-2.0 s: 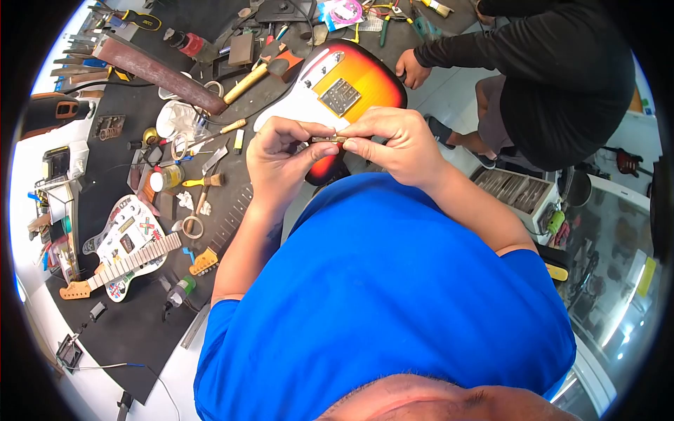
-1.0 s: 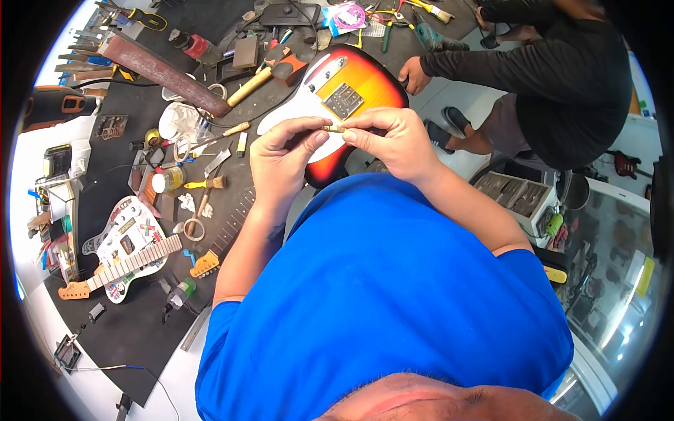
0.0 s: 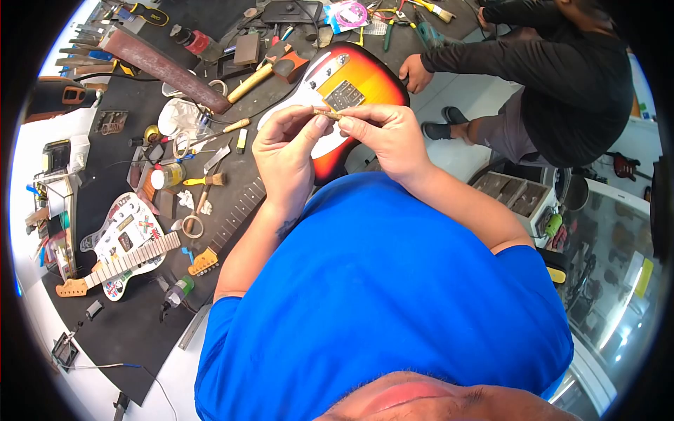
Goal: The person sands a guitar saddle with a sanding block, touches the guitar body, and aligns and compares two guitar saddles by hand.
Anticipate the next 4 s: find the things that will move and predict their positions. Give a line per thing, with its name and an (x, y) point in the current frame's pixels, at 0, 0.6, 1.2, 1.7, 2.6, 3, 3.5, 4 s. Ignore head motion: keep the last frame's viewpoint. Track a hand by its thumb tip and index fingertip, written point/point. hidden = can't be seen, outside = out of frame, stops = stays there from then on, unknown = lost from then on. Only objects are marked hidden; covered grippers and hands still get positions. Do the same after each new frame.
small brass-colored guitar saddles: (330, 114) (319, 107) (324, 102) (330, 98) (332, 97) (329, 100) stops
left hand: (319, 121)/(312, 107) (309, 111)/(297, 102) (309, 107)/(298, 97) (316, 101)/(306, 92) (318, 99)/(308, 89) (314, 101)/(306, 91) stops
right hand: (346, 122)/(336, 114) (346, 122)/(336, 109) (349, 121)/(355, 113) (350, 114)/(357, 108) (350, 115)/(356, 107) (346, 120)/(350, 105) (346, 124)/(352, 96) (345, 124)/(350, 105)

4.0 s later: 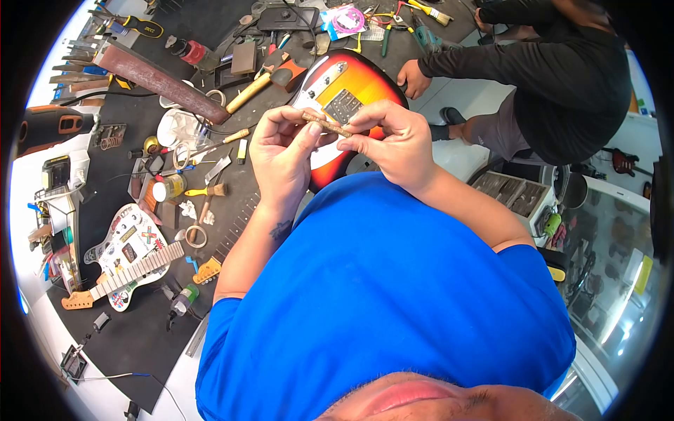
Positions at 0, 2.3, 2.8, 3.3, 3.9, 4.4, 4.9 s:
small brass-colored guitar saddles: (327, 124) (331, 126) (331, 126) (333, 126) (330, 127) (337, 122) (359, 120)
left hand: (314, 126)/(303, 114) (316, 129)/(307, 121) (318, 130)/(307, 121) (319, 130)/(308, 119) (323, 134)/(305, 120) (333, 131)/(314, 114) (356, 130)/(336, 110)

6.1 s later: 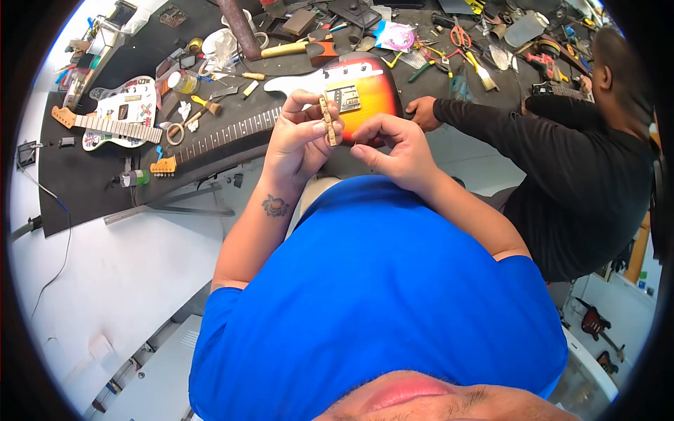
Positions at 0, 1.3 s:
small brass-colored guitar saddles: (327, 120) (346, 135)
left hand: (320, 126)/(313, 98) (339, 139)/(333, 112)
right hand: (356, 153)/(358, 141) (370, 172)/(366, 158)

